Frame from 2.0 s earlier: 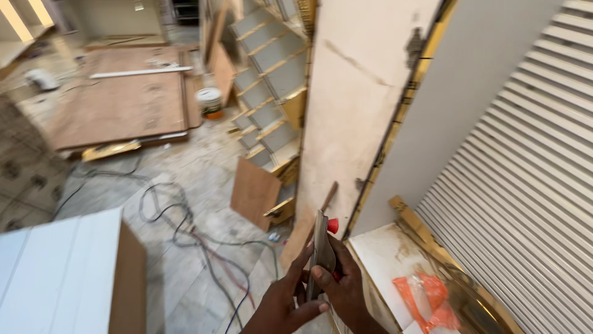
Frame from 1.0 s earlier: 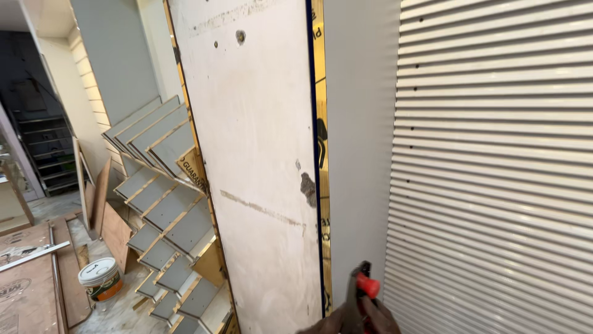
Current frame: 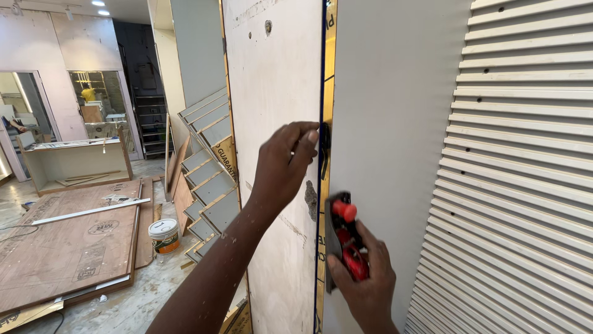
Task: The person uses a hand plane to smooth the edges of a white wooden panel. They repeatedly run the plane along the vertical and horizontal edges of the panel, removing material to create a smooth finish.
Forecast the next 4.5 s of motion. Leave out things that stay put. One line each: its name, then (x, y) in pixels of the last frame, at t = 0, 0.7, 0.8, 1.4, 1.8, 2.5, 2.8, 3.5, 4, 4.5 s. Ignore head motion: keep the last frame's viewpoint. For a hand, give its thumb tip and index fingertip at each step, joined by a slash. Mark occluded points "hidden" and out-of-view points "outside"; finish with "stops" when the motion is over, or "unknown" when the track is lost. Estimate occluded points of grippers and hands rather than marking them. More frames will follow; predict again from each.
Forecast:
metal hand plane with red knob: (343, 241) (345, 156) (349, 130) (340, 164) (350, 132) (341, 150) (339, 128) (349, 124) (344, 90) (340, 180)
left hand: (315, 132)/(316, 128) (333, 165)/(318, 120) (335, 136)/(326, 89) (342, 190)/(325, 137) (349, 163)/(331, 110) (345, 188)/(325, 133) (340, 163)/(320, 109) (339, 152)/(329, 103) (331, 114)/(322, 65) (328, 209)/(323, 163)
right hand: (334, 258)/(362, 226) (337, 178)/(345, 141) (344, 152)/(349, 114) (335, 182)/(336, 153) (346, 159)/(344, 127) (336, 177)/(334, 145) (338, 160)/(336, 123) (352, 154)/(352, 119) (348, 122)/(347, 90) (336, 209)/(336, 179)

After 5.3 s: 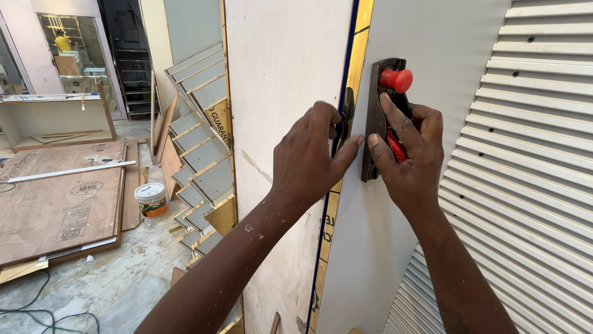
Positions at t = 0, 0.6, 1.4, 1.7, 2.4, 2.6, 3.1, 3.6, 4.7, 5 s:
metal hand plane with red knob: (384, 119) (368, 158) (349, 233) (353, 249) outside outside outside outside hidden hidden
left hand: (359, 137)/(335, 123) (339, 175)/(329, 166) (327, 296)/(312, 282) (331, 308)/(321, 297) outside outside outside outside (38, 287)/(47, 290) unknown
right hand: (374, 137)/(387, 98) (356, 180)/(369, 146) (335, 255)/(344, 229) (341, 271)/(349, 245) outside outside outside outside (40, 261)/(46, 253) (42, 237)/(53, 233)

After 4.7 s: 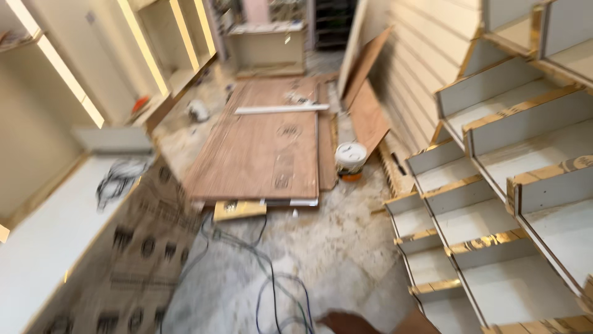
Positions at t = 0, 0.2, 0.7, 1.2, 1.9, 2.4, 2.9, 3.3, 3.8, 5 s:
metal hand plane with red knob: hidden hidden (298, 192) (306, 148) (299, 133) (303, 104) (305, 82) (304, 55) (316, 39) (338, 23)
right hand: (314, 330)/(310, 304) (304, 279)/(307, 263) (328, 190)/(327, 190) (324, 139)/(318, 146) (299, 129)/(303, 126) unknown

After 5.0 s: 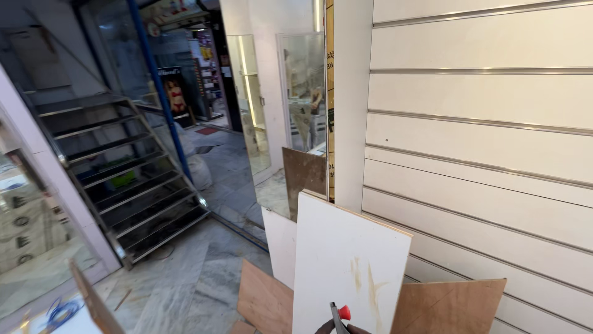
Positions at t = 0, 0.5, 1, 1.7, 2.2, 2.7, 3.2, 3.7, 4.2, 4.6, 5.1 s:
metal hand plane with red knob: (339, 322) (345, 261) (399, 213) (374, 156) (356, 124) (353, 102) (350, 108) (354, 60) (355, 37) (350, 100) (352, 48)
left hand: (328, 313)/(328, 295) (331, 258)/(334, 245) (357, 149)/(344, 127) (349, 87)/(336, 69) (336, 72)/(330, 58) (338, 78)/(332, 61) (335, 79)/(332, 61) (336, 77)/(334, 60) (335, 78)/(334, 61) (335, 75)/(336, 57) (334, 63)/(335, 45)

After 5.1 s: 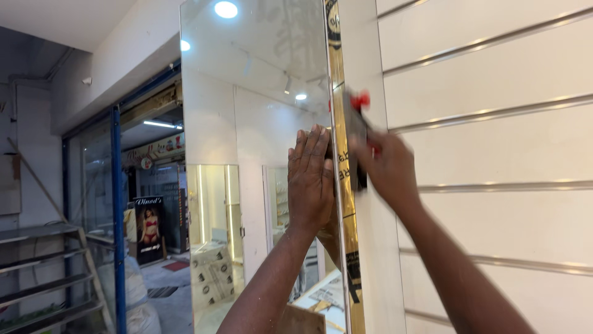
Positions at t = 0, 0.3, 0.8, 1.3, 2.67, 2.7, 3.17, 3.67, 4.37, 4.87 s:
metal hand plane with red knob: (357, 137) (360, 143) (358, 109) (370, 41) (375, 328) outside (385, 295) (425, 284) outside outside
left hand: (326, 161)/(326, 133) (329, 140)/(326, 112) (331, 143)/(329, 115) (338, 144)/(338, 113) (329, 159)/(329, 144) (329, 159)/(330, 146) (327, 172)/(327, 173) (330, 249)/(329, 246) outside outside
right hand: (352, 143)/(364, 139) (354, 146)/(367, 138) (353, 105)/(361, 98) (366, 44)/(369, 48) outside/(379, 318) outside/(381, 332) (373, 327)/(387, 292) (423, 293)/(424, 277) outside outside

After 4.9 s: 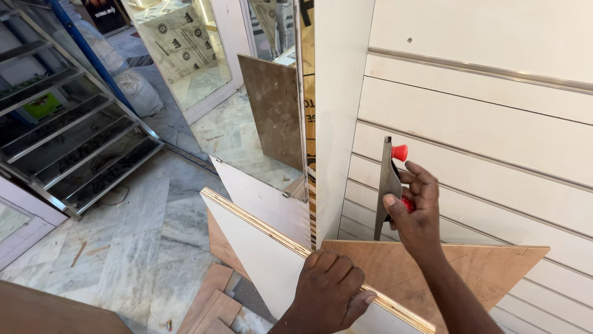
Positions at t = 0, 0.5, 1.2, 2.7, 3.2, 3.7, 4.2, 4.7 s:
metal hand plane with red knob: (390, 187) (411, 229) (503, 286) outside (508, 303) (380, 255) (357, 243) (372, 277)
white laminated plywood panel with yellow stain: (292, 283) (296, 301) outside (327, 282) (316, 286) (267, 244) (253, 229) (261, 217)
left hand: (373, 295)/(356, 282) (370, 301)/(355, 293) (408, 290)/(387, 280) (249, 206)/(255, 199) (226, 208)/(236, 200) (175, 173)/(183, 169) (183, 131)/(182, 133) (200, 115)/(200, 121)
right hand: (390, 196)/(411, 166) (417, 233)/(418, 214) (544, 280)/(472, 259) (535, 318)/(518, 309) (508, 284)/(479, 274) (408, 255)/(368, 226) (376, 244)/(367, 219) (386, 277)/(380, 258)

